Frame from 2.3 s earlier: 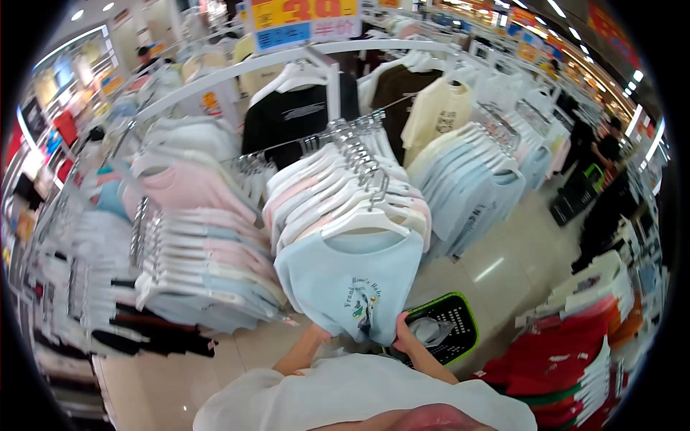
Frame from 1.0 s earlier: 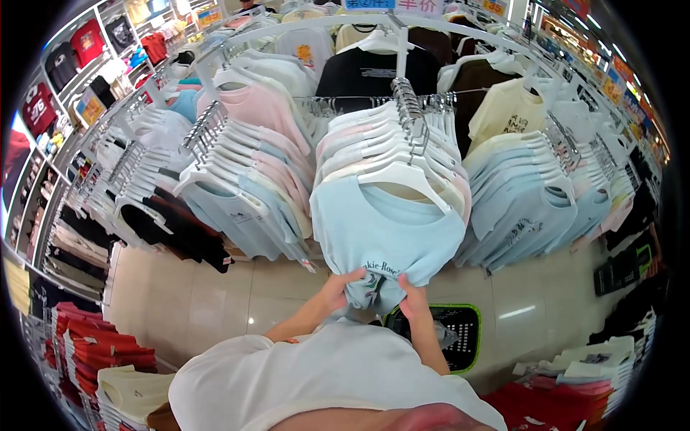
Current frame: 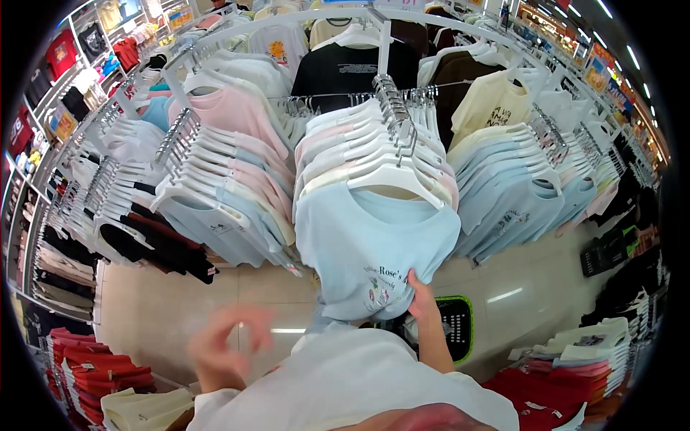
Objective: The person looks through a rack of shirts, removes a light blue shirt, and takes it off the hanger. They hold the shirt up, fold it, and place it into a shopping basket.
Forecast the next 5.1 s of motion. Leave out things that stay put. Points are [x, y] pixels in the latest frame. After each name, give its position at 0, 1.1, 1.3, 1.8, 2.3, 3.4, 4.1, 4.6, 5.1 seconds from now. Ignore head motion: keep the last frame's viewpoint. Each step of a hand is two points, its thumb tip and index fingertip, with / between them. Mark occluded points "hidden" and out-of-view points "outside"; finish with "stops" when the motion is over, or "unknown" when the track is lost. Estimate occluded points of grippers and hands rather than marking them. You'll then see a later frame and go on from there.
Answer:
left hand: [256, 363]/[270, 320] outside [240, 267]/[242, 269] [313, 260]/[314, 265] [342, 266]/[347, 261] [354, 297]/[356, 280] [354, 307]/[354, 291] [336, 275]/[349, 275] [363, 307]/[363, 290]
right hand: [412, 270]/[403, 262] [415, 267]/[407, 259] [408, 278]/[405, 263] [399, 281]/[394, 266] [398, 284]/[388, 269] [405, 280]/[412, 265] [399, 305]/[399, 291] [416, 291]/[407, 283] [399, 305]/[396, 287]

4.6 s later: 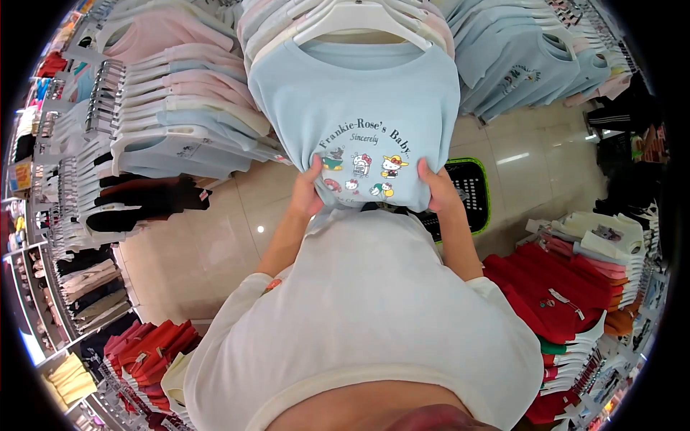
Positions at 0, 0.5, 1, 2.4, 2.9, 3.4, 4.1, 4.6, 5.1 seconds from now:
light blue T-shirt with cartoon print: [361, 129] [368, 135] [367, 132] [359, 128] [369, 124] [358, 120] [370, 111] [372, 109] [381, 114]
left hand: [318, 156]/[335, 151] [359, 187]/[356, 166] [327, 162]/[353, 159] [315, 151]/[343, 151] [369, 196]/[362, 173] [350, 174]/[355, 169] [371, 205]/[366, 181] [349, 173]/[343, 151] [362, 196]/[358, 177]
right hand: [421, 158]/[407, 149] [401, 178]/[395, 155] [426, 147]/[400, 141] [406, 160]/[383, 154] [390, 184]/[380, 159] [383, 178]/[375, 160] [391, 166]/[382, 146] [399, 165]/[404, 141] [399, 186]/[392, 155]

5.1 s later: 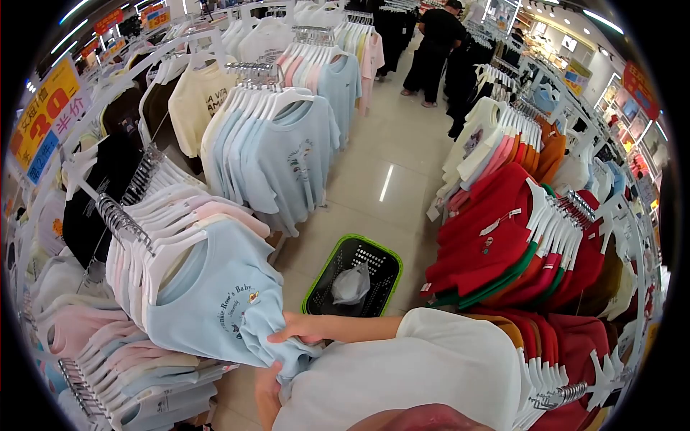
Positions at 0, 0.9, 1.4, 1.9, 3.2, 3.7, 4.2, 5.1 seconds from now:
light blue T-shirt with cartoon print: [232, 304] [221, 311] [216, 322] [214, 330] [220, 318] [224, 313] [225, 316] [224, 323]
left hand: [274, 357]/[266, 346] [229, 355]/[238, 341] [245, 373]/[246, 352] [262, 387]/[253, 362] [260, 363]/[259, 349] [264, 366]/[265, 348] [276, 357]/[271, 345] [248, 362]/[247, 346]
right hand: [271, 341]/[259, 322] [281, 326]/[274, 322] [255, 361]/[255, 344] [258, 369]/[256, 362] [261, 349]/[262, 331] [264, 339]/[263, 332] [259, 346]/[252, 331] [280, 334]/[279, 328]

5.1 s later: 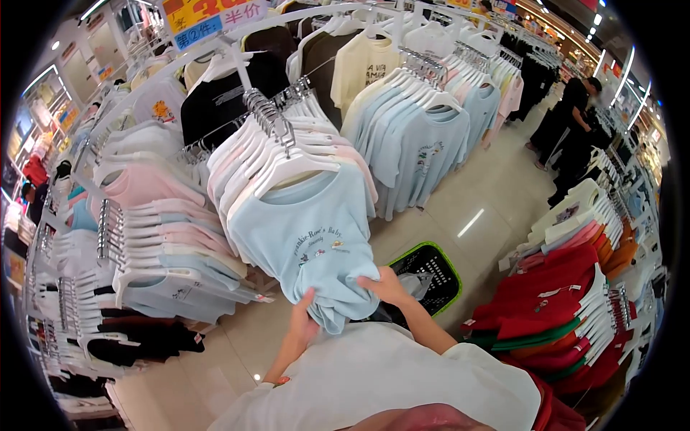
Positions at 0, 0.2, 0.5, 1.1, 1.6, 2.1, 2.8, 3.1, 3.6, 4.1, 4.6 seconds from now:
left hand: [315, 290]/[316, 279] [309, 286]/[310, 277] [309, 293]/[305, 283] [300, 293]/[310, 283] [314, 302]/[318, 292] [309, 294]/[319, 288] [283, 300]/[298, 283] [307, 290]/[314, 279] [307, 289]/[314, 276] [303, 285]/[314, 280] [294, 283]/[300, 273]
right hand: [358, 280]/[357, 277] [357, 284]/[354, 273] [364, 274]/[357, 269] [359, 279]/[353, 271] [356, 276]/[350, 266] [357, 275]/[354, 266] [367, 272]/[359, 262] [363, 273]/[357, 260] [364, 266]/[350, 262] [361, 264]/[351, 261] [376, 258]/[362, 255]

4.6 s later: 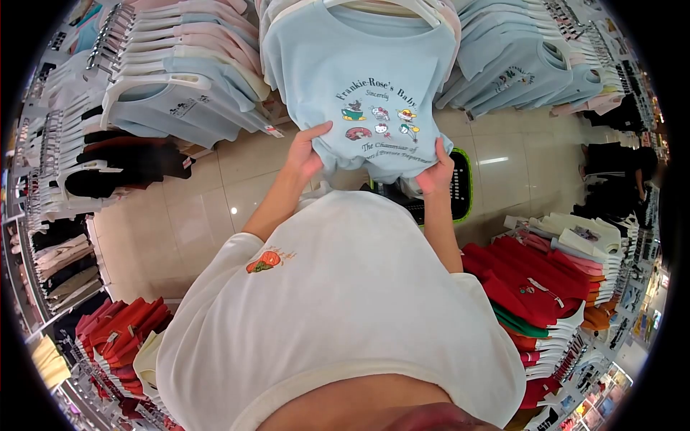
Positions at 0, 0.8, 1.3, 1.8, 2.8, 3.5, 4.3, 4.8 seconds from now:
left hand: [329, 122]/[338, 113] [333, 114]/[346, 109] [326, 102]/[339, 95] [324, 96]/[346, 95] [362, 95]/[363, 93] [367, 126]/[364, 117] [355, 137]/[363, 141] [374, 149]/[376, 145]
right hand: [434, 139]/[418, 126] [437, 127]/[413, 119] [433, 122]/[415, 113] [428, 114]/[412, 107] [413, 106]/[409, 98] [390, 136]/[391, 123] [397, 147]/[393, 138] [391, 174]/[389, 154]

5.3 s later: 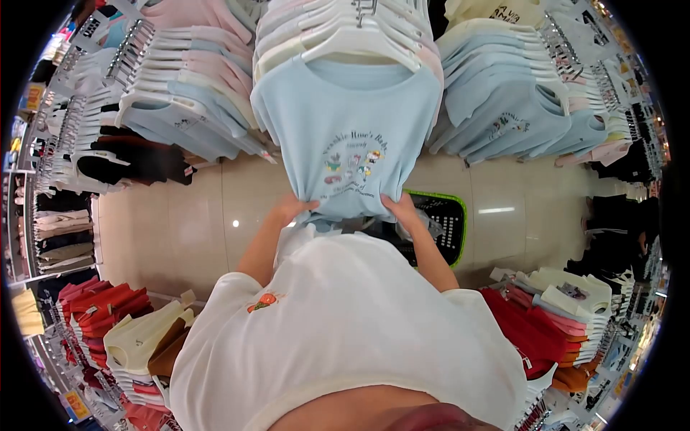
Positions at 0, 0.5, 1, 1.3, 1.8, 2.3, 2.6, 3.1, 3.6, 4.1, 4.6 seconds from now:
light blue T-shirt with cartoon print: [349, 145] [346, 123] [327, 83] [324, 91] [321, 97] [317, 111] [328, 137] [354, 163] [384, 196] [347, 149] [367, 206]
left hand: [317, 204]/[312, 190] [299, 173]/[287, 155] [276, 71]/[270, 55] [274, 62]/[273, 50] [269, 64]/[265, 53] [281, 87]/[273, 76] [273, 141]/[265, 142] [294, 175]/[286, 181] [435, 296]/[420, 282] [251, 103]/[275, 89] unknown
right hand: [382, 196]/[385, 187] [422, 108]/[442, 94] [408, 76]/[416, 63] [403, 83]/[414, 75] [410, 100]/[416, 99] [377, 123]/[372, 130] [388, 138]/[388, 136] [455, 135]/[453, 130] [407, 132]/[389, 128] [494, 150]/[491, 143] [441, 162]/[417, 148]

